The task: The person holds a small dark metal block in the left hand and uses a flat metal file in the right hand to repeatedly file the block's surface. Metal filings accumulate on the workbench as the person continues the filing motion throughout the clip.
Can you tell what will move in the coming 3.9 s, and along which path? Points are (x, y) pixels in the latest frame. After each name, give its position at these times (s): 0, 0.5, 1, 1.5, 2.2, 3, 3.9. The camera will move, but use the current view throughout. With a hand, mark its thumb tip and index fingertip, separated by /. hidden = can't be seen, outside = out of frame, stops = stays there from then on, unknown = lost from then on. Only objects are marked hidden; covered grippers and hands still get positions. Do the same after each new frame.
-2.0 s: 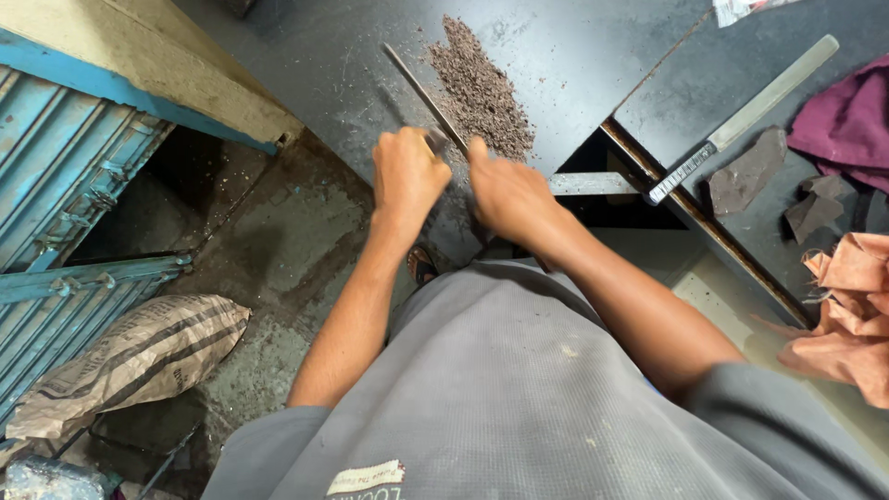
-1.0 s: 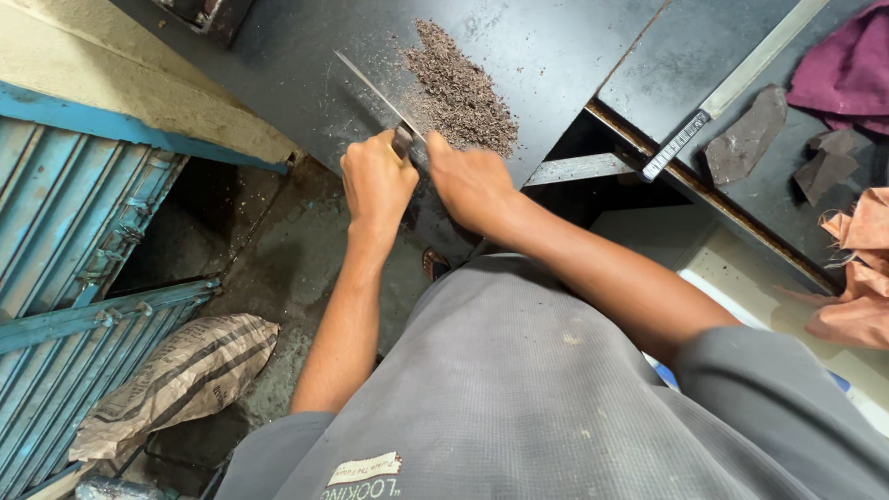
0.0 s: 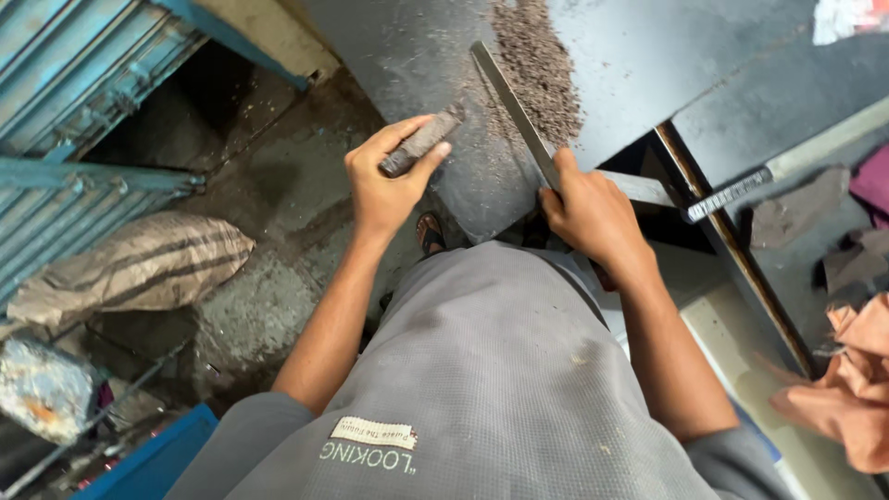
small dark block: (420, 143) (404, 146) (361, 148) (372, 145) (458, 134) (446, 125) (463, 128)
long flat serrated blade with red handle: (521, 122) (497, 131) (512, 157) (506, 139) (542, 84) (527, 96) (518, 132)
pile of brown filings: (536, 72) (536, 72) (536, 72) (536, 72) (574, 60) (556, 59) (575, 125)
left hand: (444, 146)/(426, 117) (430, 155)/(410, 140) (373, 157)/(370, 151) (374, 147)/(378, 138) (463, 139)/(458, 134) (453, 140)/(457, 111) (462, 156)/(450, 96)
right hand: (542, 192)/(560, 166) (544, 205)/(545, 167) (559, 209)/(561, 200) (538, 196)/(546, 192) (565, 145)/(574, 147) (537, 164)/(545, 163) (521, 196)/(543, 176)

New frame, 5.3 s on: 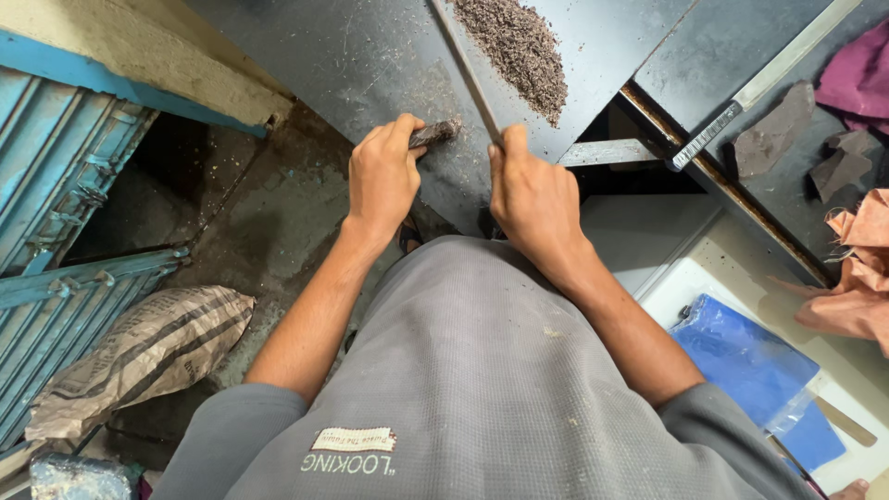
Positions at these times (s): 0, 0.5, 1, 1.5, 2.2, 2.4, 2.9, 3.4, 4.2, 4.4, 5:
small dark block: (431, 135) (447, 145) (456, 148) (455, 150) (458, 156) (459, 152) (458, 150) stops
long flat serrated blade with red handle: (469, 76) (449, 91) (444, 106) (442, 108) (448, 115) (447, 109) (452, 106) (454, 101) (439, 92) stops
left hand: (411, 146)/(416, 127) (422, 160)/(427, 160) (423, 162)/(431, 163) (422, 156)/(424, 150) (421, 154)/(420, 146) (423, 155)/(425, 150) (425, 146)/(430, 147) (423, 146)/(433, 151) (417, 136)/(433, 155) (417, 134)/(432, 154) (423, 149)/(431, 152)
right hand: (496, 155)/(509, 156) (489, 167)/(506, 159) (502, 184)/(503, 171) (500, 190)/(500, 170) (501, 201)/(499, 175) (491, 187)/(491, 164) (495, 196)/(498, 172) (499, 198)/(504, 166) (487, 178)/(485, 152) (497, 204)/(499, 173) (495, 191)/(496, 166)

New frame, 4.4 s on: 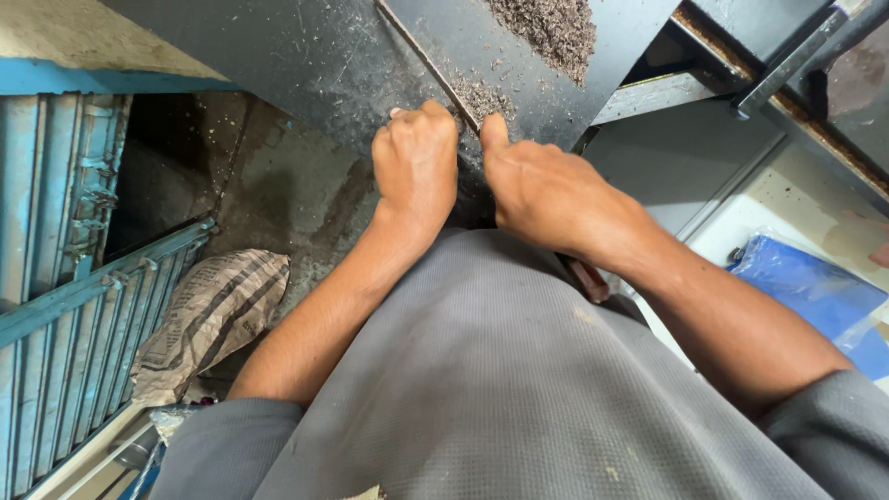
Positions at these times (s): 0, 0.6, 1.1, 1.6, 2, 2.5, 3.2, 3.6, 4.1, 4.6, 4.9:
small dark block: (458, 125) (456, 121) (453, 116) (453, 117) (445, 103) (368, 142) (352, 160) (397, 162) (408, 157) (434, 169) (458, 178)
long flat serrated blade with red handle: (433, 69) (427, 61) (423, 56) (436, 57) (416, 44) (457, 84) (463, 155) (480, 68) (477, 113) (496, 126) (478, 134)
left hand: (408, 116)/(430, 137) (419, 130)/(429, 134) (425, 129)/(430, 129) (423, 123)/(428, 121) (426, 130)/(420, 117) (395, 157)/(367, 153) (322, 145)/(365, 158) (424, 176)/(396, 144) (414, 153)/(379, 118) (445, 203)/(424, 142) (460, 208)/(443, 160)
right hand: (512, 195)/(512, 156) (510, 176)/(508, 144) (488, 160)/(483, 127) (488, 166)/(491, 137) (482, 146)/(478, 107) (494, 164)/(520, 113) (539, 199)/(534, 178) (555, 144)/(553, 124) (540, 177)/(550, 140) (569, 215)/(574, 171) (547, 210)/(565, 204)

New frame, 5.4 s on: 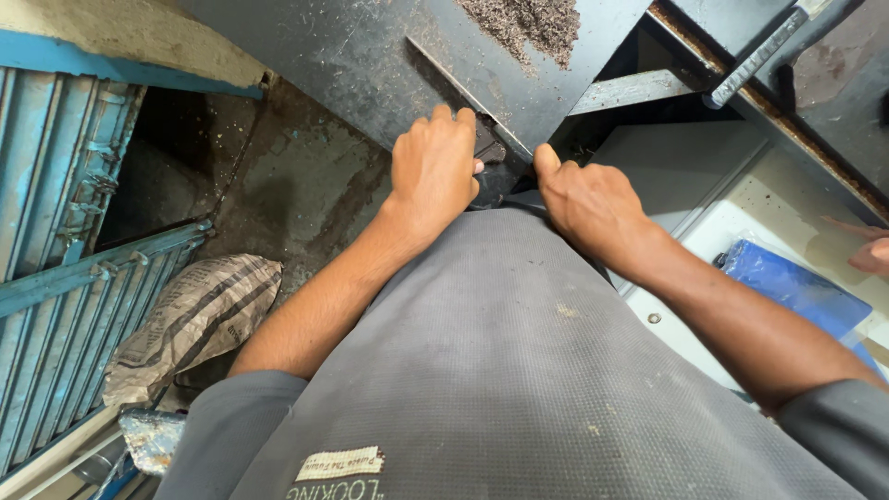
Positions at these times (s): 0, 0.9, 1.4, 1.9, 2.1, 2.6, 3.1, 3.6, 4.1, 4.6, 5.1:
long flat serrated blade with red handle: (475, 103) (464, 103) (455, 98) (453, 93) (453, 99) (448, 95) (463, 109) (457, 95) (452, 90) (443, 77) (450, 85)
left hand: (477, 169)/(459, 138) (472, 164)/(455, 128) (464, 163)/(452, 129) (467, 168)/(451, 133) (468, 164)/(452, 129) (459, 166)/(452, 129) (463, 164)/(451, 128) (460, 165)/(449, 128) (465, 162)/(449, 127) stops
right hand: (556, 180)/(558, 172) (548, 186)/(547, 173) (541, 183)/(540, 164) (537, 173)/(536, 156) (534, 174)/(536, 161) (535, 170)/(533, 151) (559, 181)/(552, 163) (545, 180)/(542, 160) (547, 183)/(537, 160) (530, 166)/(522, 136) (536, 181)/(529, 153)

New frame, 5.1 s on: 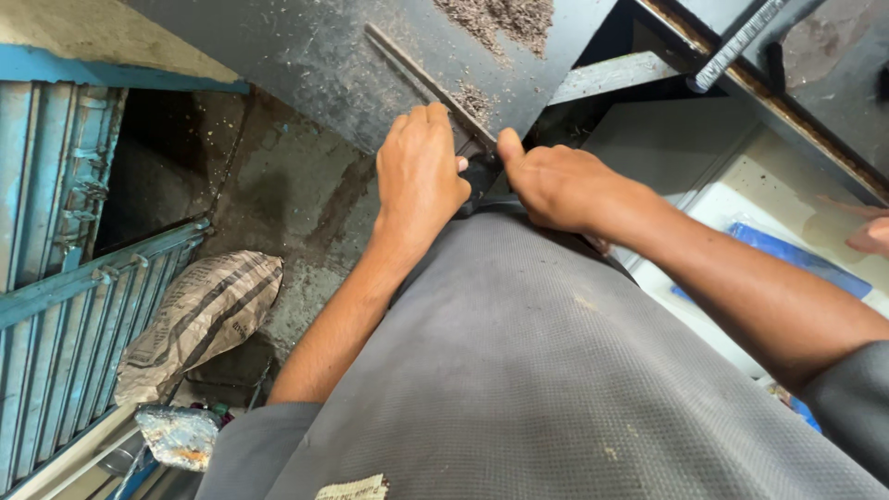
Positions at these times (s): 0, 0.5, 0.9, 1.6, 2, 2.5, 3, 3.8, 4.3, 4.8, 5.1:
small dark block: (464, 142) (461, 142) (459, 140) (444, 138) (442, 138) (442, 131) (435, 93) (436, 80) (442, 90) (439, 81) (449, 83)
long flat serrated blade with red handle: (436, 89) (435, 105) (425, 98) (422, 104) (431, 112) (467, 89) (437, 48) (420, 23) (426, 22) (409, 7) (441, 24)
left hand: (459, 166)/(442, 134) (457, 162)/(437, 130) (461, 157)/(438, 130) (451, 158)/(423, 129) (449, 155)/(420, 130) (456, 149)/(413, 127) (449, 107)/(418, 95) (447, 111)/(418, 84) (454, 107)/(422, 85) (455, 107)/(422, 88) (458, 100)/(426, 76)
right hand: (531, 185)/(522, 155) (538, 186)/(535, 165) (524, 179)/(521, 156) (525, 176)/(524, 162) (537, 178)/(535, 163) (514, 171)/(536, 153) (510, 145)/(529, 134) (487, 132)/(485, 112) (488, 136)/(496, 112) (467, 103)/(474, 82) (491, 125)/(499, 96)

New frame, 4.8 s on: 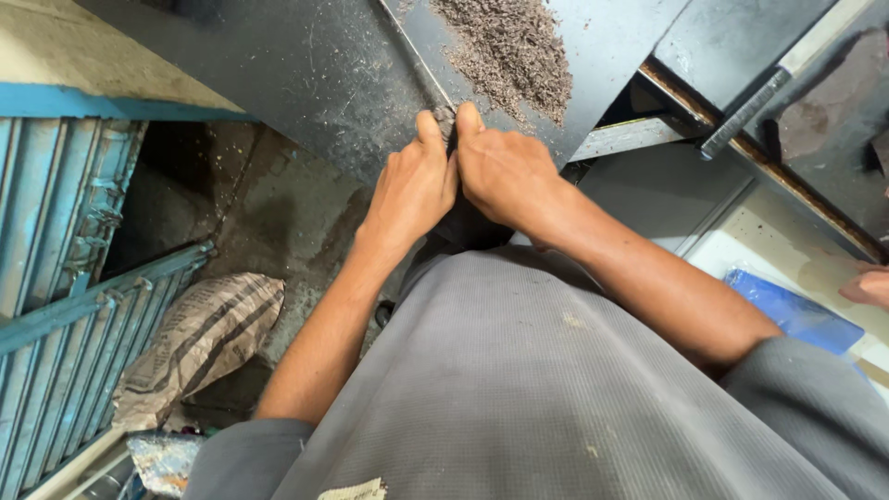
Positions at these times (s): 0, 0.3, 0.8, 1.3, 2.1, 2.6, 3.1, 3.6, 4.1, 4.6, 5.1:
small dark block: (444, 125) (453, 127) (457, 133) (395, 141) (334, 175) (409, 165) (443, 152) (452, 140) (437, 149) (429, 155) (415, 136)
long flat serrated blade with red handle: (421, 60) (449, 81) (427, 56) (495, 86) (495, 150) (499, 102) (516, 80) (536, 64) (500, 91) (458, 108) (450, 86)
left hand: (457, 150)/(428, 130) (461, 143)/(432, 119) (460, 155)/(432, 118) (414, 157)/(386, 148) (349, 177)/(337, 185) (422, 180)/(400, 176) (453, 171)/(431, 158) (458, 162)/(433, 144) (437, 167)/(413, 135) (426, 155)/(405, 128) (424, 149)/(399, 128)
right hand: (469, 149)/(477, 131) (490, 174)/(499, 147) (482, 150)/(488, 120) (542, 152)/(572, 128) (579, 181)/(574, 169) (581, 145)/(581, 134) (592, 152)/(592, 133) (598, 165)/(597, 129) (576, 187)/(575, 138) (538, 189)/(551, 161) (518, 178)/(526, 146)

